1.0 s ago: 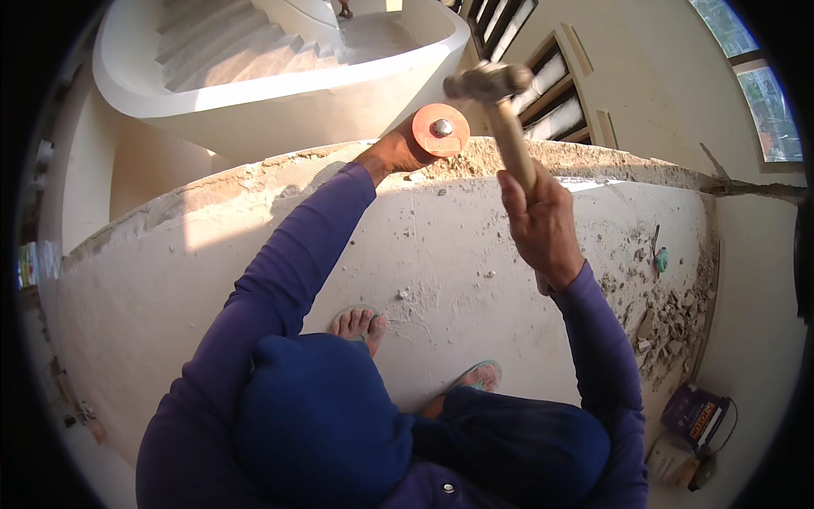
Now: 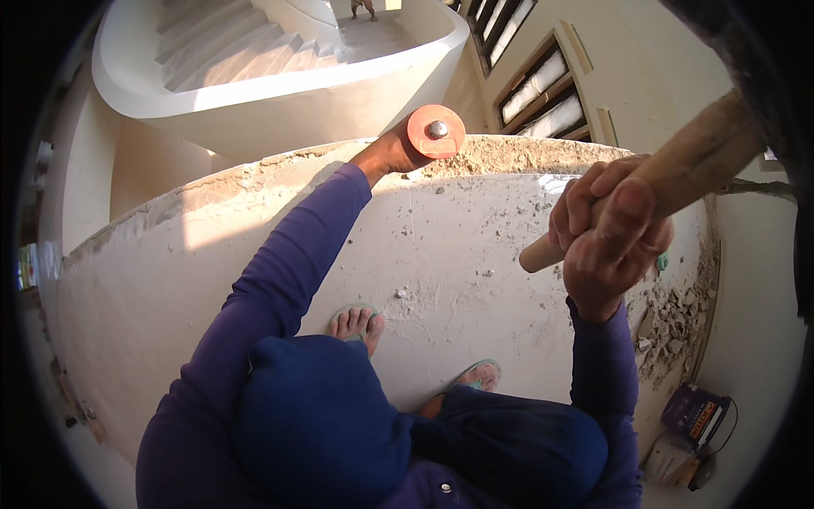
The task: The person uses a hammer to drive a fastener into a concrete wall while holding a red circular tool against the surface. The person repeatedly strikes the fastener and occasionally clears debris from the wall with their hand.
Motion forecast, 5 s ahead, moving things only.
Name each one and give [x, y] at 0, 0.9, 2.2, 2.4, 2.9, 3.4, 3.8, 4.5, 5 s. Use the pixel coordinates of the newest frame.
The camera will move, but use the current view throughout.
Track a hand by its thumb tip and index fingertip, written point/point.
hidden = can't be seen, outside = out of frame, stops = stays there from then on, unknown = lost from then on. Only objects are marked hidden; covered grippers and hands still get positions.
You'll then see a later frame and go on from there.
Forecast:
wooden-handled hammer: [687, 165] [462, 305] [475, 275] stops
chisel with red round hand guard: [435, 134] [378, 120] [517, 293] [602, 216] [564, 202] hidden hidden hidden [571, 274]
left hand: [450, 149]/[450, 136] [376, 89]/[378, 105] [518, 340]/[564, 342] [614, 309]/[655, 303] outside unknown
right hand: [642, 194]/[597, 192] [453, 321]/[466, 329] [498, 291]/[507, 257] [559, 242]/[579, 199] [563, 214]/[572, 214] [588, 299]/[597, 304] [591, 297]/[600, 295] [585, 303]/[595, 294] [576, 290]/[587, 296]

